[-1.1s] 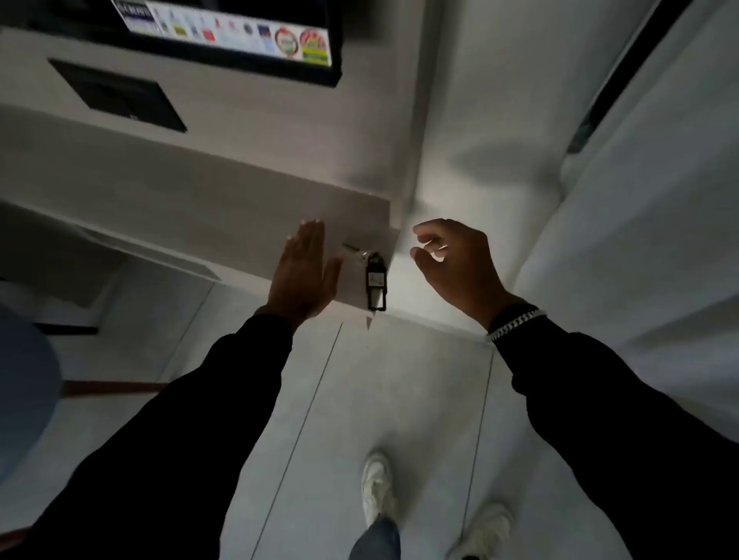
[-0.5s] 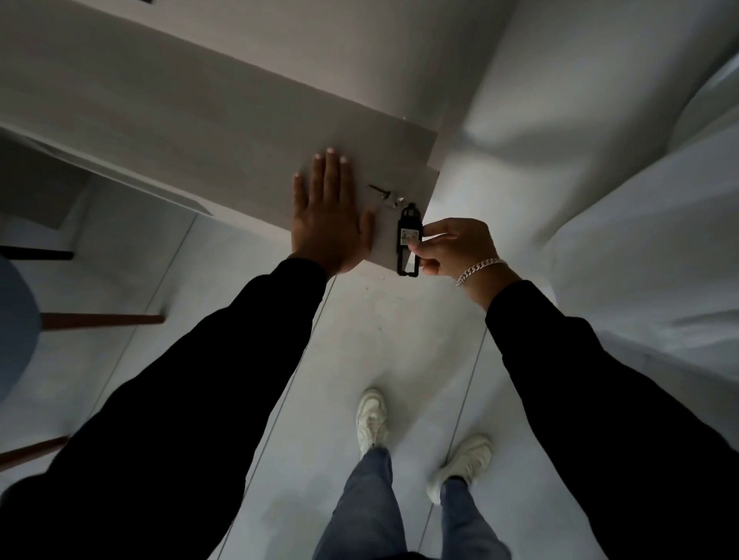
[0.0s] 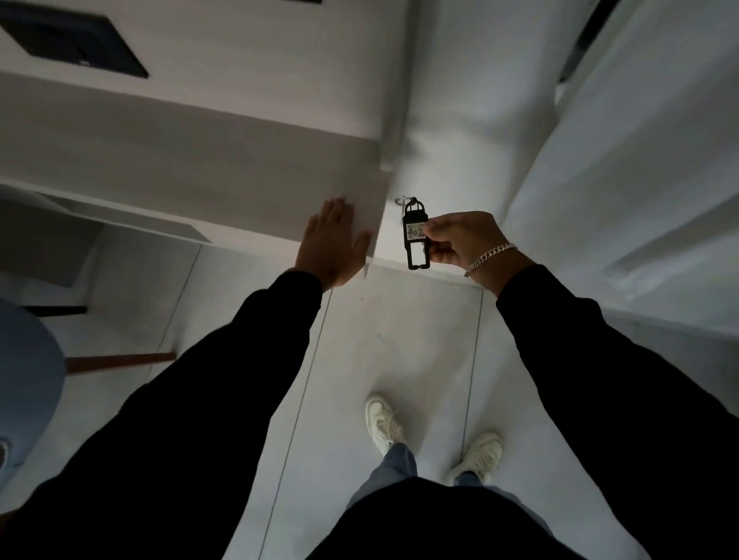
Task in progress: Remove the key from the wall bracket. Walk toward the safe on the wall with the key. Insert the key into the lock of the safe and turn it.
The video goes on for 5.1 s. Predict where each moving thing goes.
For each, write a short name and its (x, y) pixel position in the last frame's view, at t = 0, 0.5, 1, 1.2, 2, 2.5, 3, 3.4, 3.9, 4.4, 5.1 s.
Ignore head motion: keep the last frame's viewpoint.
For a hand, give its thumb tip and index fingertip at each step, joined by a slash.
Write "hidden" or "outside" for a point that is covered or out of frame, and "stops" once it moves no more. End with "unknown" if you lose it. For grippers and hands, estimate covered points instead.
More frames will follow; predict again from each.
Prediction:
key with black numbered key tag: (416, 232) (686, 306) outside outside outside hidden hidden hidden hidden hidden hidden
left hand: (363, 230)/(345, 202) (601, 253)/(587, 187) outside outside outside unknown
right hand: (425, 231)/(423, 232) (681, 301)/(669, 286) outside outside outside unknown

